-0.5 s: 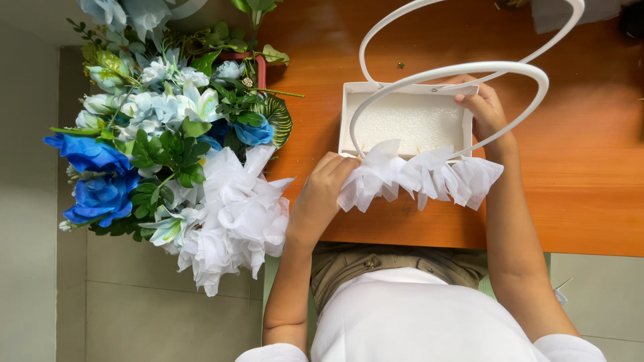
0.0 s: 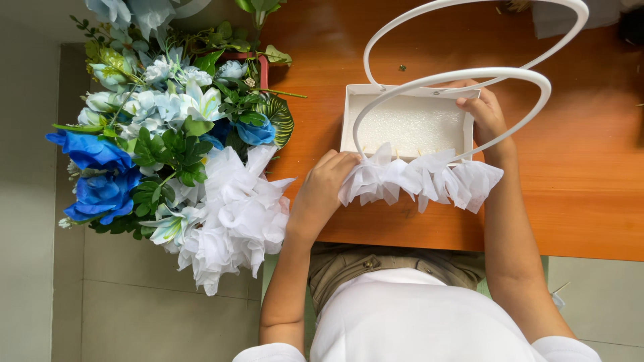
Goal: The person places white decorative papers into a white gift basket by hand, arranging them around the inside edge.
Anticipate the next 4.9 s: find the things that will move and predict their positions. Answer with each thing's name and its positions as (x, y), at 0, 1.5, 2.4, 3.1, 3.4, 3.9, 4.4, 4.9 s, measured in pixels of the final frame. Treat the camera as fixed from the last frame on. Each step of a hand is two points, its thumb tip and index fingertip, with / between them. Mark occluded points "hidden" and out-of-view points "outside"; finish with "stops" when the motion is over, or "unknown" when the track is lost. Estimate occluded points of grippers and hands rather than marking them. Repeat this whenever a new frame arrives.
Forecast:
white gift basket with hoop handles: (409, 123) (408, 123) (410, 128) (413, 130) (411, 136) (406, 143) stops
left hand: (349, 172)/(362, 165) (342, 166)/(359, 162) (333, 203)/(352, 196) (353, 238)/(361, 218) (366, 232)/(367, 200) (311, 260)/(320, 238) (349, 252)/(357, 230) (376, 197)/(341, 158)
right hand: (457, 101)/(441, 91) (458, 98)/(446, 90) (456, 101)/(442, 90) (454, 91)/(439, 90) (450, 84)/(441, 88) (460, 109)/(446, 100) (538, 81)/(532, 80) (392, 212)/(387, 213)

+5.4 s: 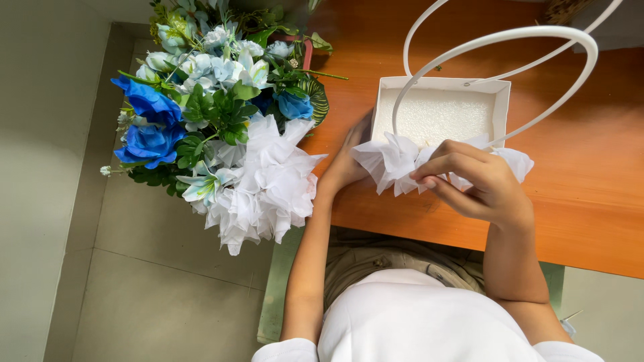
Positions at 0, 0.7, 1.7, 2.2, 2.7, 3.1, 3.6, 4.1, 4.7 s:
folded white decorative paper on a pick: (293, 134) (293, 134) (297, 128) (303, 107) (337, 112) (445, 213) (466, 221) (470, 232) (432, 207)
left hand: (392, 161)/(376, 106) (391, 159)/(377, 109) (299, 136)/(297, 116) (294, 106)/(289, 106) (306, 136)/(310, 129) (400, 235)/(412, 222) (437, 226)/(446, 229) (446, 230)/(460, 211) (413, 189)/(438, 177)
right hand: (419, 177)/(413, 177) (521, 93)/(511, 78) (499, 117)/(491, 108) (519, 96)/(508, 87) (527, 102)/(517, 93) (498, 209)/(500, 188) (455, 229)/(450, 215) (452, 234)/(451, 226) (456, 214)/(460, 218)

